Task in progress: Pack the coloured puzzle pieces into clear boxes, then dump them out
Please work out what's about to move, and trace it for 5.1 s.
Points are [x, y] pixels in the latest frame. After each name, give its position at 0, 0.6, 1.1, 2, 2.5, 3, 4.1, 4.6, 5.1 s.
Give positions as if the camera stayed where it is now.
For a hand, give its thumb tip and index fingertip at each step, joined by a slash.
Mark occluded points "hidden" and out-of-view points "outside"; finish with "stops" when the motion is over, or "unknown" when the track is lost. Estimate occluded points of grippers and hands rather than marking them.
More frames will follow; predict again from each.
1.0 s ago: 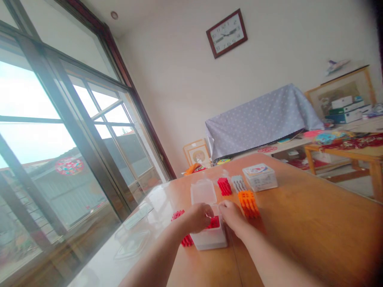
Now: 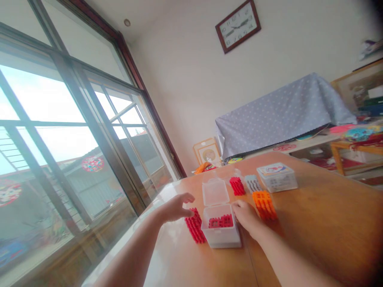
red waffle puzzle piece: [191, 212] [197, 206] [214, 217] hidden hidden hidden hidden hidden hidden
red waffle puzzle piece: hidden hidden hidden hidden [192, 213] [191, 213] [227, 219] hidden hidden
left hand: [191, 215]/[195, 202] [196, 213]/[201, 202] [215, 226]/[218, 220] [204, 212]/[212, 212] [190, 222]/[195, 207] [188, 222]/[194, 207] [220, 223]/[231, 227] [206, 212]/[213, 209] [191, 224]/[195, 209]

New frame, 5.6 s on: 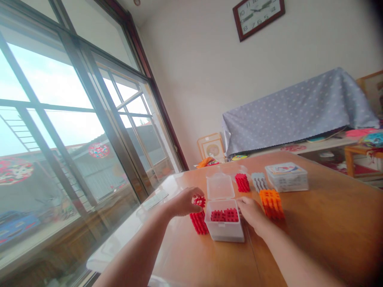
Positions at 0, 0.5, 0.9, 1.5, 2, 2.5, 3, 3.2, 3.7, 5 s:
red waffle puzzle piece: [199, 202] [218, 209] [218, 212] [219, 216] [220, 216] hidden hidden hidden hidden hidden
red waffle puzzle piece: hidden hidden hidden hidden hidden [196, 208] [197, 206] [210, 204] [227, 213] hidden
left hand: [199, 210]/[204, 198] [218, 218]/[223, 208] [218, 218]/[221, 210] [215, 215]/[224, 221] [215, 214]/[222, 220] [195, 210]/[200, 199] [194, 212]/[198, 199] [208, 210]/[210, 200] [230, 222]/[229, 209] [196, 215]/[200, 202]

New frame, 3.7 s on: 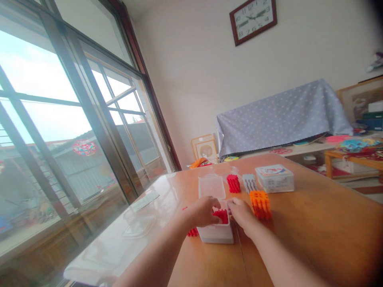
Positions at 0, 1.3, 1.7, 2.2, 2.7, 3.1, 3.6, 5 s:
red waffle puzzle piece: hidden [189, 211] [187, 207] [207, 211] [211, 217] [210, 217] hidden hidden
left hand: [220, 223]/[220, 211] [186, 218]/[191, 203] [186, 213]/[191, 202] [208, 220]/[212, 210] [205, 214]/[213, 217] [204, 213]/[212, 217] [173, 214]/[175, 211] [179, 223]/[181, 205]

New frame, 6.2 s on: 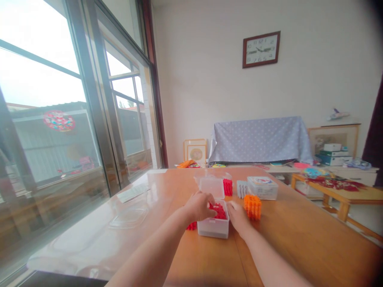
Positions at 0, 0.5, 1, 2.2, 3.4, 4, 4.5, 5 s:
red waffle puzzle piece: hidden [190, 208] [190, 208] [207, 209] hidden hidden hidden hidden
red waffle puzzle piece: hidden hidden hidden hidden [191, 203] [215, 209] [209, 210] hidden
left hand: [215, 216]/[214, 207] [219, 213]/[220, 217] [192, 204]/[197, 198] [206, 212]/[211, 210] [189, 209]/[192, 199] [215, 211]/[219, 209] [207, 205]/[212, 206] [187, 219]/[192, 206]

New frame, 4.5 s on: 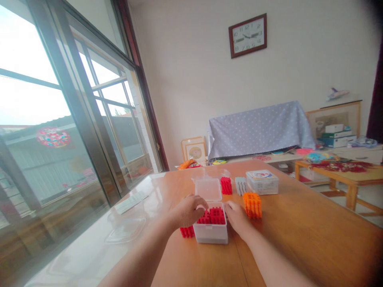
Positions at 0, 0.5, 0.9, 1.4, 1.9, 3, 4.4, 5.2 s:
red waffle puzzle piece: hidden [185, 218] [195, 205] [201, 213] hidden hidden hidden hidden
red waffle puzzle piece: hidden hidden [186, 220] [186, 220] [186, 220] [213, 211] hidden hidden
left hand: [202, 211]/[208, 211] [182, 228]/[188, 212] [192, 212]/[195, 201] [199, 215]/[205, 215] [184, 215]/[190, 204] [216, 220]/[216, 213] [182, 231]/[187, 213] [181, 232]/[185, 220]

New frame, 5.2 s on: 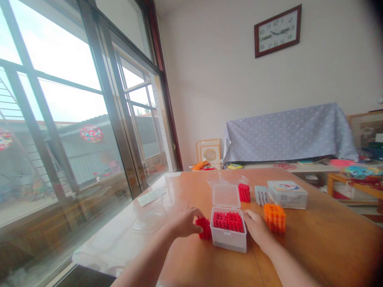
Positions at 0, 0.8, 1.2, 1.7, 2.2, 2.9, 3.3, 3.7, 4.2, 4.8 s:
red waffle puzzle piece: [202, 222] [213, 210] [219, 216] hidden hidden hidden hidden hidden hidden hidden
left hand: [199, 232]/[203, 220] [214, 219]/[215, 208] [219, 219]/[221, 214] [191, 220]/[192, 216] [191, 224]/[195, 218] [192, 224]/[195, 217] [193, 224]/[197, 220] [198, 232]/[197, 219] [199, 236]/[198, 223] [199, 231]/[196, 215]
right hand: [241, 213]/[243, 221] [241, 212]/[241, 219] [241, 212]/[241, 219] [246, 210]/[244, 213] [222, 218]/[224, 216] [217, 216]/[223, 222] [219, 217]/[227, 226] [219, 216]/[222, 221] [213, 218]/[215, 223] [201, 213]/[201, 216]

